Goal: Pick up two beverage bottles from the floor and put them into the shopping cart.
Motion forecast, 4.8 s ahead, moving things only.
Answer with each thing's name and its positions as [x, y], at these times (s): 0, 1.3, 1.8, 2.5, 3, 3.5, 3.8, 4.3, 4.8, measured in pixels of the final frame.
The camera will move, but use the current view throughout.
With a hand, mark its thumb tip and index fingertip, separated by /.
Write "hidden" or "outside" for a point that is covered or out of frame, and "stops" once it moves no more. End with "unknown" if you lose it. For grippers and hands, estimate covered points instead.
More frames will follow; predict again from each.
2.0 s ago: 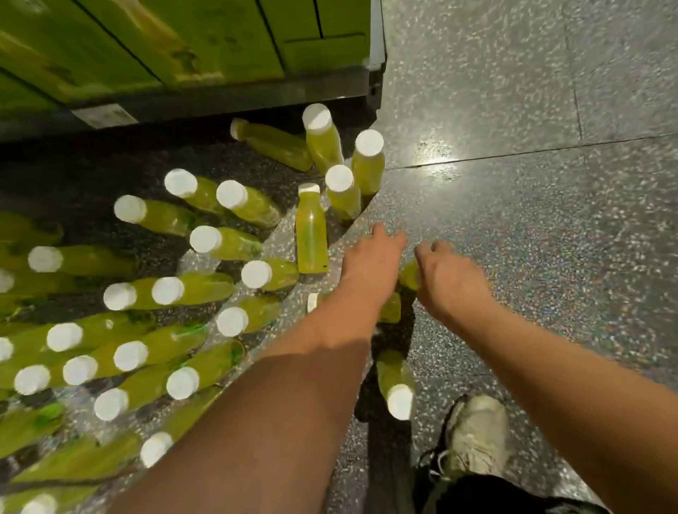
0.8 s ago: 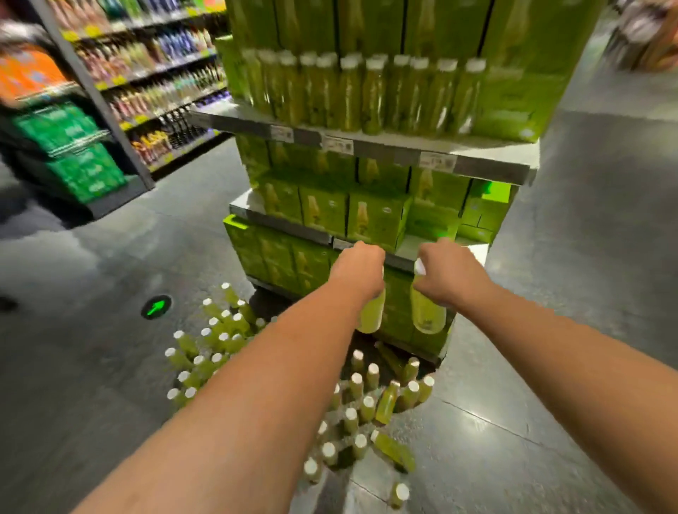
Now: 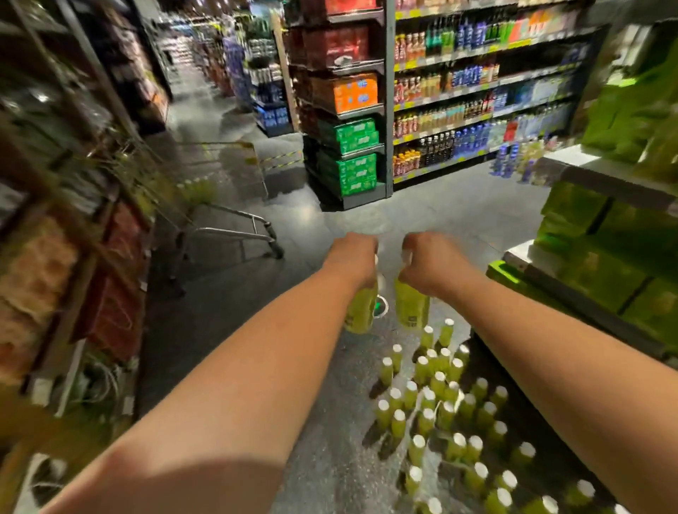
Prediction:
yellow-green drink bottle with white cap: [361, 302] [168, 160] [165, 127] [185, 147] [205, 166] [212, 175] [210, 171] [205, 165] [199, 157]
yellow-green drink bottle with white cap: [411, 296] [191, 153] [181, 121] [195, 144] [210, 165] [218, 175] [220, 179] [220, 178] [205, 155]
left hand: [369, 277]/[374, 255] [172, 151]/[170, 145] [168, 122]/[164, 116] [186, 141]/[187, 140] [204, 160]/[204, 160] [210, 170]/[211, 169] [210, 175]/[213, 171] [212, 176]/[213, 172] [196, 151]/[195, 149]
right hand: [408, 265]/[406, 255] [189, 144]/[187, 139] [180, 115]/[176, 110] [196, 139]/[195, 137] [211, 160]/[210, 159] [217, 170]/[217, 170] [221, 174]/[219, 174] [220, 175]/[218, 172] [204, 147]/[206, 147]

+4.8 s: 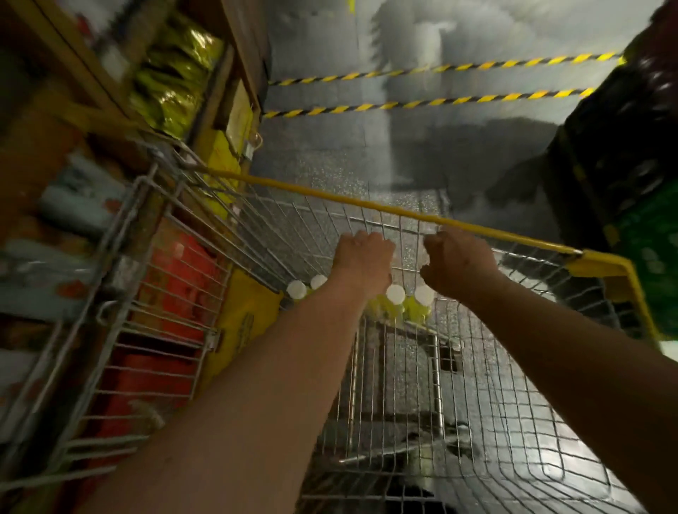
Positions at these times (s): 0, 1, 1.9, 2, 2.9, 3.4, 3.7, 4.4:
left hand: [386, 267]/[384, 243] outside unknown
right hand: [426, 259]/[429, 247] outside unknown

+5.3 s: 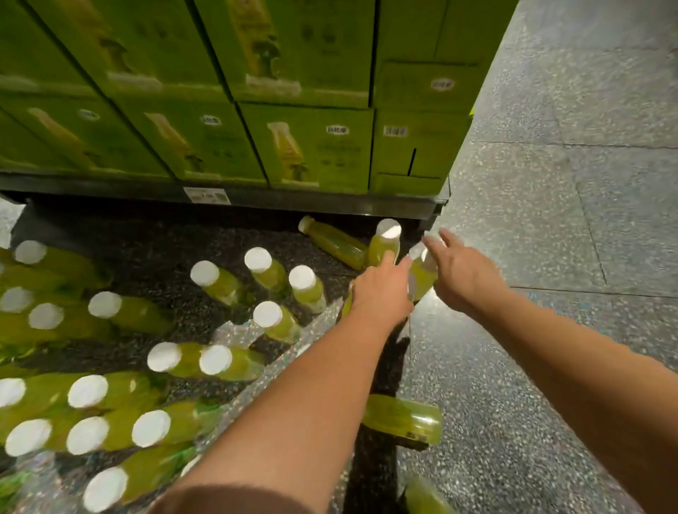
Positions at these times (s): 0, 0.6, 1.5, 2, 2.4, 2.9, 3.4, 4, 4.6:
yellow-green drink bottle with white cap: [408, 286] [409, 270] hidden hidden hidden hidden hidden hidden hidden
left hand: [410, 298]/[407, 260] [397, 268]/[397, 242] unknown
right hand: [438, 270]/[426, 232] [454, 252]/[437, 239] unknown

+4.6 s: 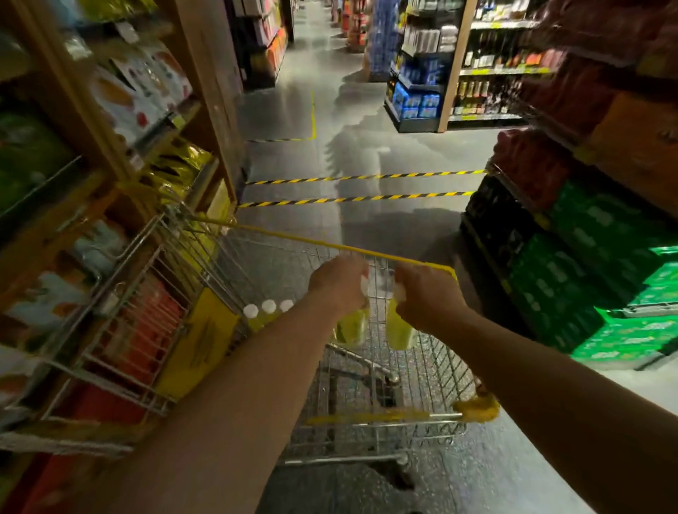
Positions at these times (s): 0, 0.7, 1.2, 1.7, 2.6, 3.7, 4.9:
yellow-green drink bottle with white cap: [352, 321] [366, 304] [367, 311] [371, 318] [344, 323] hidden hidden
yellow-green drink bottle with white cap: [399, 320] [378, 309] [378, 314] [380, 313] [359, 322] hidden hidden
left hand: [366, 303]/[366, 277] [365, 298]/[367, 286] [366, 305]/[368, 295] [363, 314]/[368, 298] [275, 281]/[268, 274] unknown
right hand: [406, 298]/[398, 281] [386, 303]/[382, 293] [386, 309]/[383, 302] [390, 311]/[385, 295] [311, 279]/[313, 273] unknown

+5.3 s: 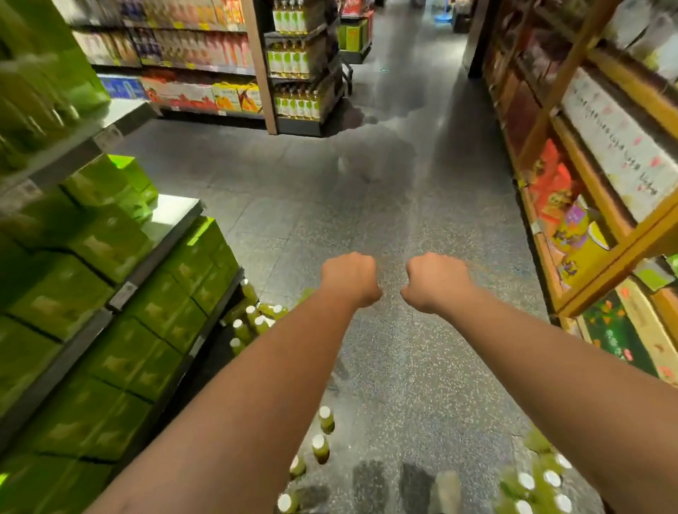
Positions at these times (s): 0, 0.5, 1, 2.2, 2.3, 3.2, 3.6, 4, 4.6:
yellow-green drink bottle with white cap: hidden hidden hidden [283, 312] [284, 310] [263, 216] [276, 246] [442, 509] hidden
yellow-green drink bottle with white cap: hidden hidden [299, 242] [306, 298] [308, 293] [260, 195] [240, 224] [304, 461] hidden
left hand: [372, 282]/[366, 279] [324, 238]/[318, 237] [286, 241]/[283, 241] [282, 312]/[273, 309] [281, 312]/[276, 308] [249, 211]/[239, 211] [264, 235]/[236, 246] [397, 504]/outside unknown
right hand: [411, 281]/[415, 280] [350, 222]/[351, 220] [303, 224]/[301, 225] [296, 311]/[293, 314] [297, 307]/[294, 310] [251, 198]/[246, 190] [224, 203]/[211, 207] [316, 455]/[271, 486] unknown

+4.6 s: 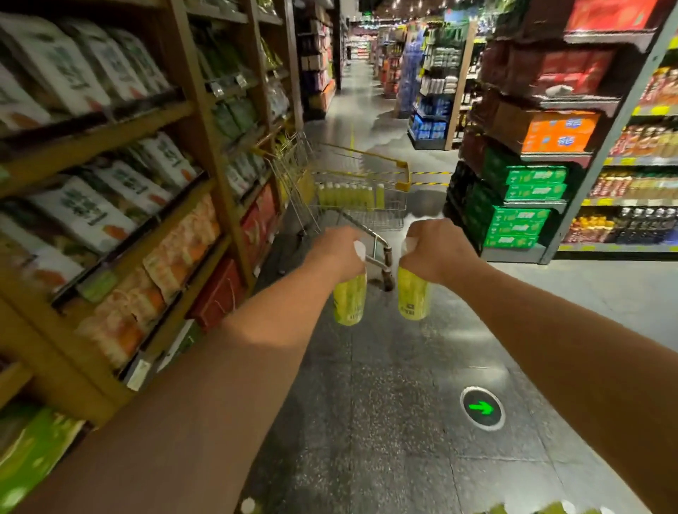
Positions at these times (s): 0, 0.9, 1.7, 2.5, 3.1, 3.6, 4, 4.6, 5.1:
yellow-green drink bottle with white cap: [350, 290] [352, 156] [377, 147] [388, 178] [388, 184] [388, 186] [386, 182] hidden hidden
yellow-green drink bottle with white cap: [413, 286] [379, 164] [389, 153] [393, 183] [392, 188] [392, 190] [391, 187] stops
left hand: [364, 265]/[360, 244] [361, 147]/[358, 138] [381, 145]/[381, 140] [388, 177]/[389, 175] [388, 184]/[389, 182] [387, 185]/[388, 183] [382, 182]/[384, 176] [368, 187]/[369, 188] [370, 186]/[371, 185]
right hand: [406, 257]/[408, 244] [376, 147]/[377, 142] [391, 143]/[390, 141] [397, 175]/[396, 175] [395, 182]/[394, 181] [395, 183]/[393, 182] [392, 179]/[391, 177] [379, 183]/[378, 181] [379, 184]/[377, 183]

